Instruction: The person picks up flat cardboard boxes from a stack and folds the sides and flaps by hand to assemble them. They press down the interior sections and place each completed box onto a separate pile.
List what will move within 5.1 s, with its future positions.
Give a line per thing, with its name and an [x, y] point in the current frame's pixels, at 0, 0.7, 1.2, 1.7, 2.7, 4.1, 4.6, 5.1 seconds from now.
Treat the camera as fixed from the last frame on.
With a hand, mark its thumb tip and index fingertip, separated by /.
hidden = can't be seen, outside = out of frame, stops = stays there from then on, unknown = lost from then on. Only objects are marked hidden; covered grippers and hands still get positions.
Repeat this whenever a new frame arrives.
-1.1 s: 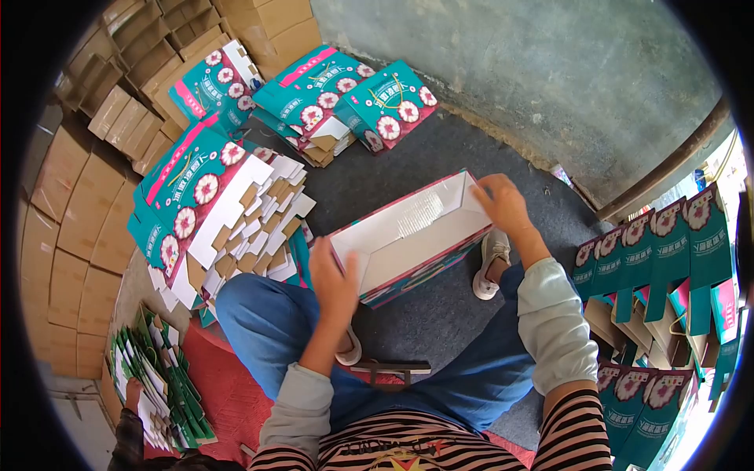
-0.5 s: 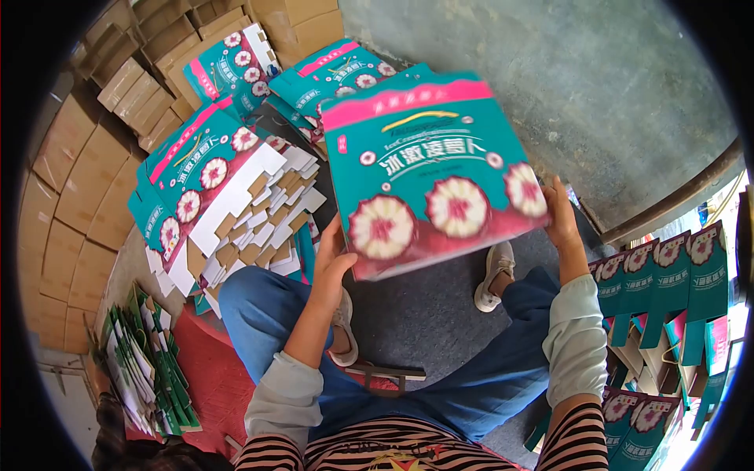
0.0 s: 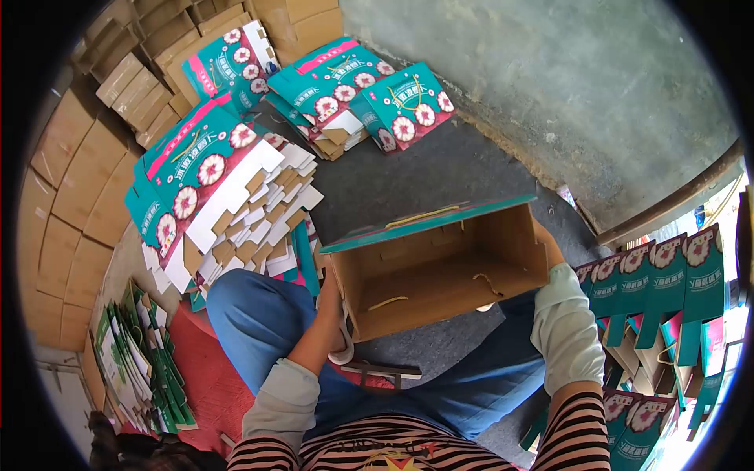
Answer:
teal and pink cardboard gift box: [436, 268] [425, 270] [428, 269] [425, 272] [428, 276] [432, 272] [439, 269] [532, 237]
left hand: [325, 259]/[351, 256] [370, 278]/[354, 273] [386, 287]/[375, 285] [357, 299]/[358, 292] [392, 305]/[395, 281] [382, 283]/[365, 280] [386, 280]/[363, 267] [487, 254]/[483, 223]
right hand: [501, 217]/[484, 215] [462, 253]/[466, 246] [475, 207]/[485, 211] [479, 257]/[478, 222] [461, 243]/[451, 225] [474, 263]/[491, 234] [480, 257]/[490, 231] [544, 295]/[567, 289]

